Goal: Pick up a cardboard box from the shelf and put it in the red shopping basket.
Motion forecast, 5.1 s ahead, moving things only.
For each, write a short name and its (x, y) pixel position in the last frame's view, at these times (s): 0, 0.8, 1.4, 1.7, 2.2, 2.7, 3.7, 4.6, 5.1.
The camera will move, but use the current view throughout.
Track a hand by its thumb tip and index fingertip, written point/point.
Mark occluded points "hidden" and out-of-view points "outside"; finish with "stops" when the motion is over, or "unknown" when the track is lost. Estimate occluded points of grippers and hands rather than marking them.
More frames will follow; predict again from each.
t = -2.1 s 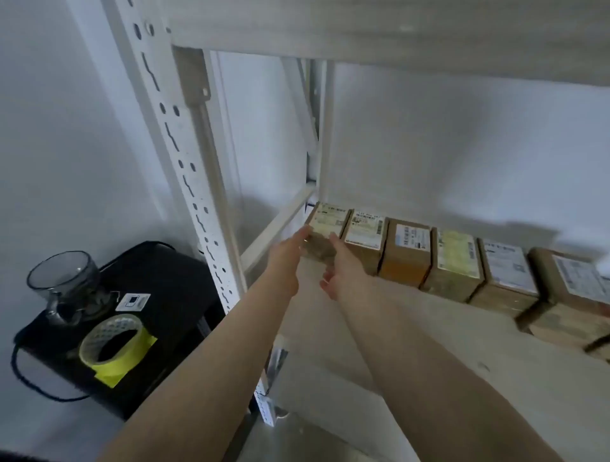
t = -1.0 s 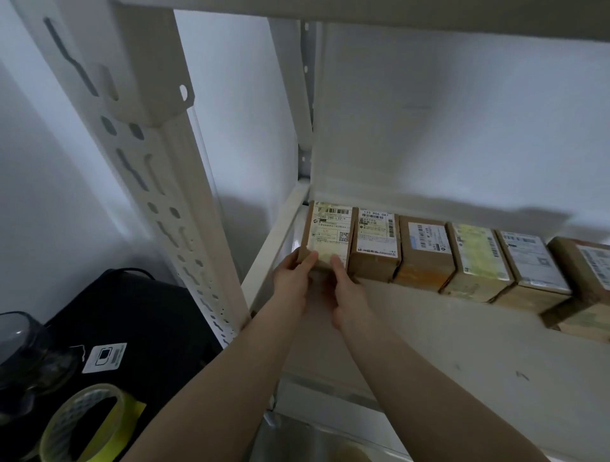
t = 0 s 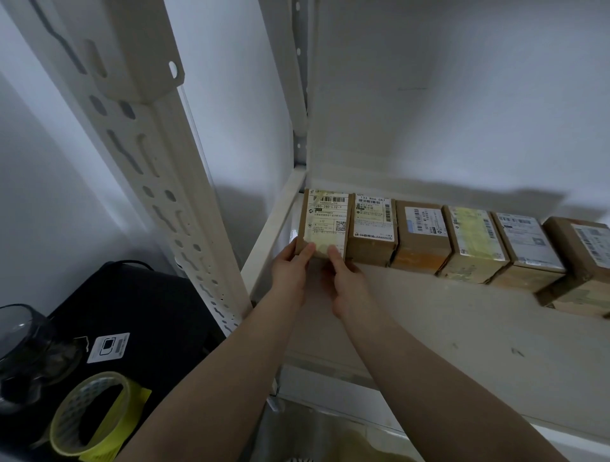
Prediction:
left hand: (315, 248)/(311, 237) (325, 212)/(301, 246) (371, 229)/(349, 254) (368, 244)/(359, 250) (368, 248)/(361, 252) (365, 250)/(360, 253) (339, 222)/(306, 247) unknown
right hand: (327, 249)/(326, 253) (373, 226)/(369, 252) (369, 237)/(364, 250) (369, 248)/(363, 255) (368, 254)/(365, 258) (370, 254)/(366, 260) (374, 221)/(369, 260) unknown

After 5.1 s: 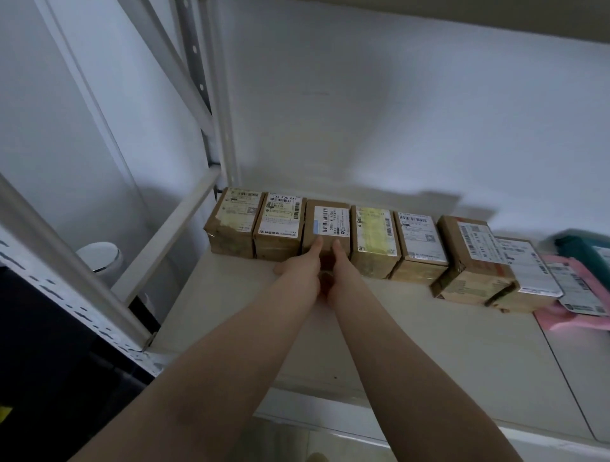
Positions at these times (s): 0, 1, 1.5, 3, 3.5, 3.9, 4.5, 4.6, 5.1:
small cardboard box with blue-marked label: (328, 227) (323, 251) (289, 292) outside hidden hidden outside outside outside
left hand: (323, 231)/(307, 260) (304, 275)/(291, 271) (247, 301)/(242, 276) unknown
right hand: (326, 233)/(326, 264) (356, 269)/(370, 280) (311, 303)/(310, 297) unknown

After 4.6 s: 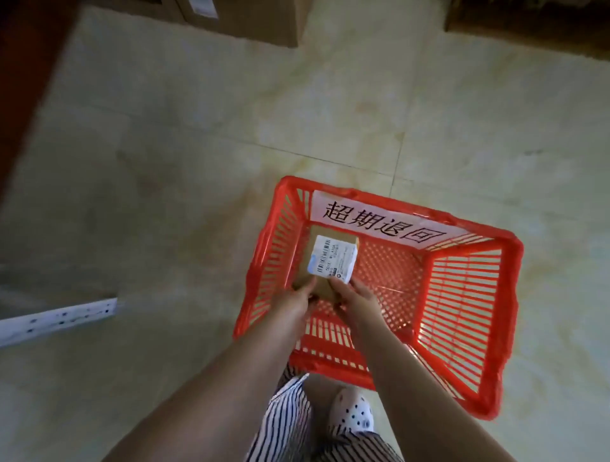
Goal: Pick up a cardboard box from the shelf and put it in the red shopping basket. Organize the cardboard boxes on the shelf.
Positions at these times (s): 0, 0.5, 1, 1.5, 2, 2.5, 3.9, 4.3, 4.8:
small cardboard box with blue-marked label: (328, 261) (316, 245) (312, 245) hidden hidden hidden hidden hidden hidden
left hand: (317, 278)/(315, 289) (310, 257)/(307, 265) (304, 269)/(307, 278) unknown
right hand: (330, 281)/(332, 273) (319, 262)/(321, 252) (322, 268)/(325, 277) unknown

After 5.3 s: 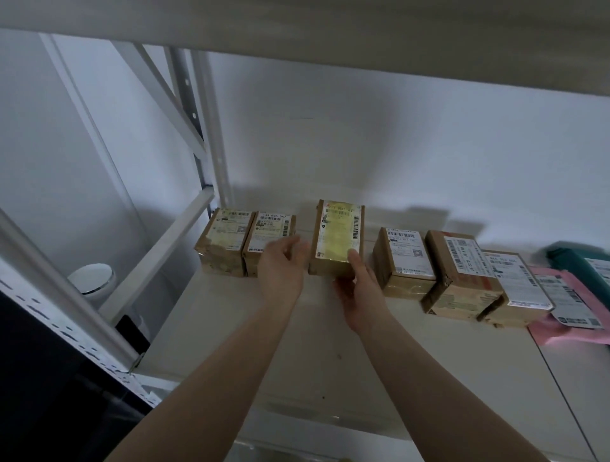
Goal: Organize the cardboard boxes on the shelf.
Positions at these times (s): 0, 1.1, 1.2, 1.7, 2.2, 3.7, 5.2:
cardboard box with yellow tape: (337, 237) (318, 249) (318, 250) (326, 247) stops
cardboard box with white QR label: (404, 261) (404, 261) (404, 261) (402, 259) (402, 256) (390, 240) (379, 256)
left hand: (304, 238)/(296, 233) (258, 236)/(239, 219) (259, 236)/(239, 219) (353, 238)/(346, 219) (404, 259)/(392, 262) (383, 262)/(373, 240) (463, 260)/(438, 260)
right hand: (347, 253)/(345, 253) (331, 253)/(334, 254) (333, 251)/(335, 254) (392, 267)/(383, 287) (410, 263)/(396, 278) (394, 267)/(389, 264) (469, 276)/(453, 297)

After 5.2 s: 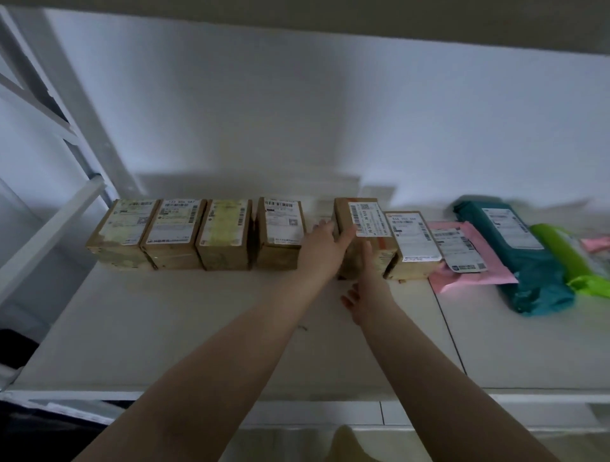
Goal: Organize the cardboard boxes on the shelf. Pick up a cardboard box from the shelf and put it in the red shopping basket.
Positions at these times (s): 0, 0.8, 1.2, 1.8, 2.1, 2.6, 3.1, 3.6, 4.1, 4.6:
cardboard box with white QR label: (281, 231) (289, 226) (277, 230) (287, 246) stops
larger cardboard box with red tape: (365, 233) (365, 233) (365, 233) (365, 233) (365, 233) (357, 231) (373, 249) (393, 269) (402, 285) (461, 409)
left hand: (356, 225)/(341, 228) (304, 224)/(274, 202) (288, 228)/(258, 212) (352, 223)/(335, 214) (360, 238)/(357, 232) (315, 212)/(332, 197) (329, 230)/(351, 209) (352, 268)/(356, 229) (373, 295)/(368, 256) (414, 404)/(424, 404)
right hand: (362, 240)/(358, 262) (367, 238)/(370, 268) (367, 238)/(367, 269) (365, 233)/(365, 264) (362, 239)/(361, 258) (408, 222)/(388, 229) (424, 258)/(399, 247) (450, 291)/(414, 261) (462, 308)/(423, 276) (565, 432)/(512, 408)

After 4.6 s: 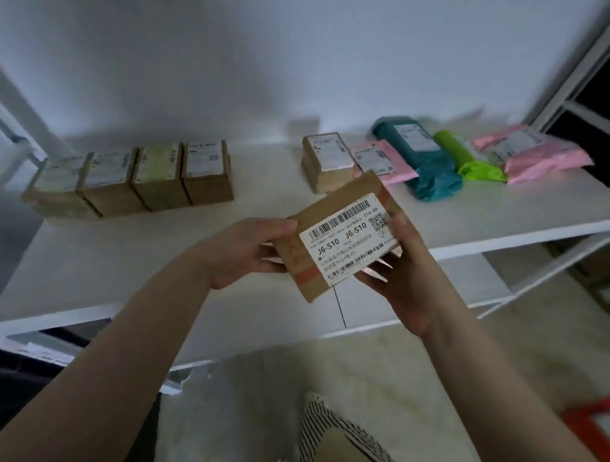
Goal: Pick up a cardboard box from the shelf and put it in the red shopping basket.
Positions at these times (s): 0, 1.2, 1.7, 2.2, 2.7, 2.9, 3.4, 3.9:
larger cardboard box with red tape: (340, 235) outside outside outside outside outside outside outside
left hand: (297, 227)/(312, 234) outside outside outside outside outside outside outside
right hand: (387, 216)/(368, 222) outside outside outside outside outside outside outside

